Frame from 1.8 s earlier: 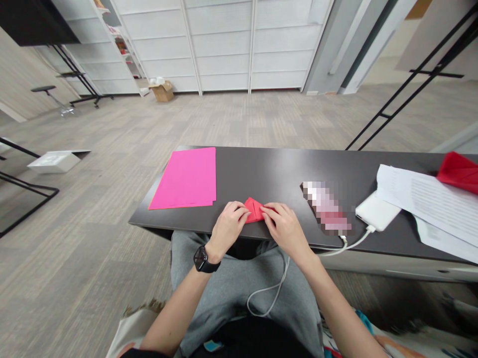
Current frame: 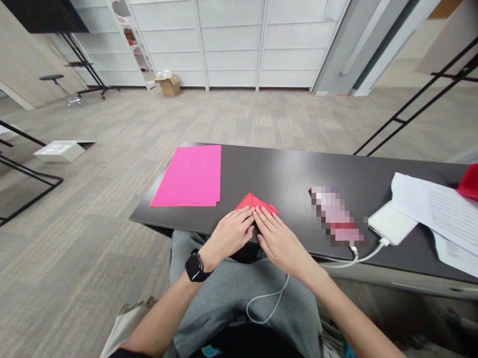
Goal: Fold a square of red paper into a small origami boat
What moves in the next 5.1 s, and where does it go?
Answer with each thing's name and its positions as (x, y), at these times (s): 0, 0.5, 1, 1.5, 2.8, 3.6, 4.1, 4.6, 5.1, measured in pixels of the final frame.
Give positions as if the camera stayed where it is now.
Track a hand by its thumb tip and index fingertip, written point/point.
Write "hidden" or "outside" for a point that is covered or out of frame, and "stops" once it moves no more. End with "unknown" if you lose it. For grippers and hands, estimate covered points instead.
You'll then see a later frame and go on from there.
red origami paper: (254, 204) (254, 206) (255, 206) (251, 206) (256, 210) (252, 215) stops
left hand: (252, 227)/(258, 217) (251, 227)/(259, 216) (244, 229)/(249, 217) (238, 214)/(227, 196) (236, 206)/(242, 203) (237, 215)/(247, 213) (239, 231)/(252, 225) (241, 237)/(254, 230) (247, 247)/(257, 234)
right hand: (261, 235)/(251, 212) (275, 234)/(266, 213) (277, 230)/(269, 214) (268, 211)/(259, 208) (274, 208)/(270, 206) (272, 217)/(257, 211) (270, 226)/(254, 215) (271, 233)/(252, 222) (265, 245)/(253, 223)

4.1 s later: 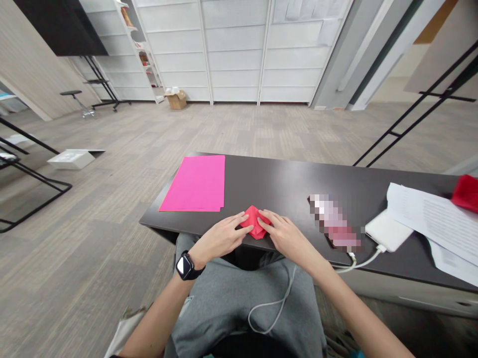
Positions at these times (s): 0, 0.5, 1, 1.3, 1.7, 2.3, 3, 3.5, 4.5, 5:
red origami paper: (255, 223) (254, 222) (254, 220) (254, 220) (255, 222) (257, 225) (262, 220) (261, 217) (265, 214) (265, 214)
left hand: (242, 235)/(254, 230) (244, 241)/(256, 235) (249, 251)/(258, 238) (251, 251)/(260, 238) (250, 253)/(262, 240) (247, 234)/(248, 220) (251, 223)/(248, 214) (252, 213)/(246, 208) (263, 225)/(250, 211) (254, 225)/(249, 213)
right hand: (271, 231)/(255, 221) (272, 238)/(254, 227) (266, 249)/(255, 228) (268, 248)/(255, 229) (266, 246)/(258, 234) (262, 243)/(258, 229) (278, 208)/(271, 211) (276, 208)/(274, 211) (277, 213)/(280, 217) (285, 211)/(286, 214)

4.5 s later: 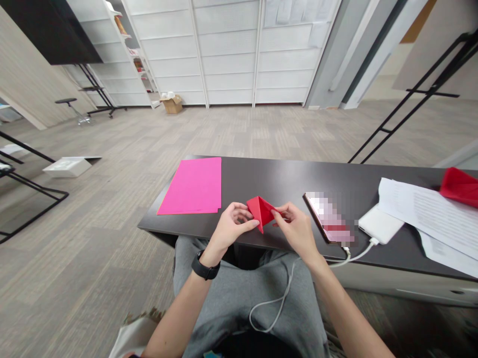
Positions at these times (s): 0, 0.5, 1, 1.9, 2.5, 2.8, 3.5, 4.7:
left hand: (259, 223)/(246, 210) (250, 224)/(245, 213) (242, 219)/(239, 204) (249, 238)/(243, 216) (242, 233)/(240, 224) (237, 229)/(241, 225) (243, 214)/(243, 200) (239, 244)/(247, 224)
right hand: (272, 210)/(275, 215) (279, 208)/(281, 212) (274, 215)/(273, 214) (281, 212)/(275, 210) (277, 227)/(272, 217) (274, 231)/(274, 226) (279, 209)/(275, 202) (270, 239)/(260, 220)

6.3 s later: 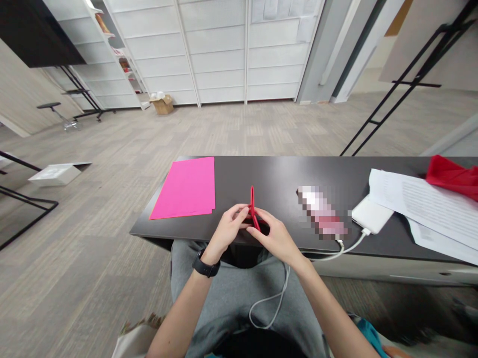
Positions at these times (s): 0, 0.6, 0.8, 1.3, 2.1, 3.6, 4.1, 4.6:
red origami paper: (253, 209) (248, 214) (248, 212) (253, 214) (252, 224) (251, 219) stops
left hand: (250, 210)/(251, 208) (247, 212)/(247, 206) (246, 215)/(247, 209) (235, 215)/(243, 209) (237, 229)/(248, 226) (245, 228)/(248, 224) (251, 227)/(253, 223) (249, 233)/(254, 233)
right hand: (250, 227)/(248, 208) (259, 215)/(249, 211) (256, 222)/(253, 204) (268, 211)/(257, 208) (267, 225)/(253, 220) (265, 228)/(258, 228) (262, 221)/(258, 223) (260, 230)/(251, 220)

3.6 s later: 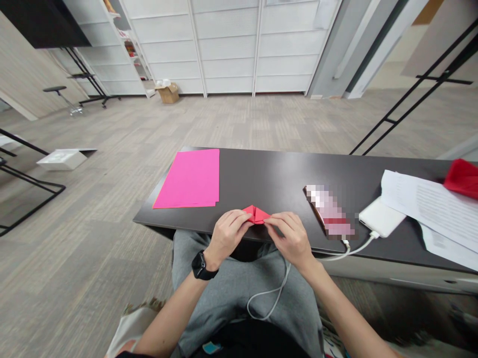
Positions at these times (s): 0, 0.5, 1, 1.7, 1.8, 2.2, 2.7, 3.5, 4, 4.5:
red origami paper: (255, 215) (256, 213) (253, 212) (253, 215) (254, 215) (253, 216) (255, 216) (255, 218) (259, 221) (266, 213)
left hand: (249, 223)/(252, 219) (256, 222)/(258, 219) (253, 228)/(257, 229) (254, 238)/(259, 230) (252, 238)/(258, 230) (248, 244)/(258, 229) (245, 248)/(259, 231) (243, 222)/(246, 207) (248, 214)/(249, 205) (251, 215)/(253, 208)
right hand: (270, 225)/(263, 224) (268, 217)/(263, 219) (264, 226)/(255, 215) (266, 227)/(252, 214) (265, 228)/(252, 213) (259, 233)/(250, 213) (260, 231)/(255, 208) (267, 222)/(255, 212) (269, 214)/(270, 217) (275, 209)/(272, 200)

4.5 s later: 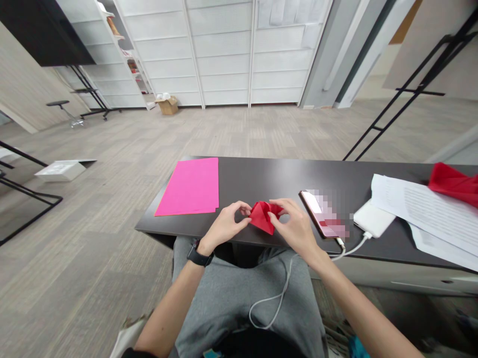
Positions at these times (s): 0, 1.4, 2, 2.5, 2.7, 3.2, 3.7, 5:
red origami paper: (264, 217) (257, 221) (255, 222) (256, 221) (257, 219) (257, 216) (258, 219) (251, 217)
left hand: (250, 219)/(252, 213) (241, 215)/(245, 216) (241, 218)/(243, 218) (243, 217)/(242, 219) (242, 216)/(242, 218) (240, 214)/(241, 215) (243, 220)/(244, 218) (235, 218)/(238, 219)
right hand: (273, 213)/(269, 204) (273, 220)/(272, 221) (276, 224)/(274, 226) (272, 222)/(268, 222) (274, 216)/(270, 218) (275, 215)/(270, 217) (274, 222)/(270, 219) (279, 220)/(274, 208)

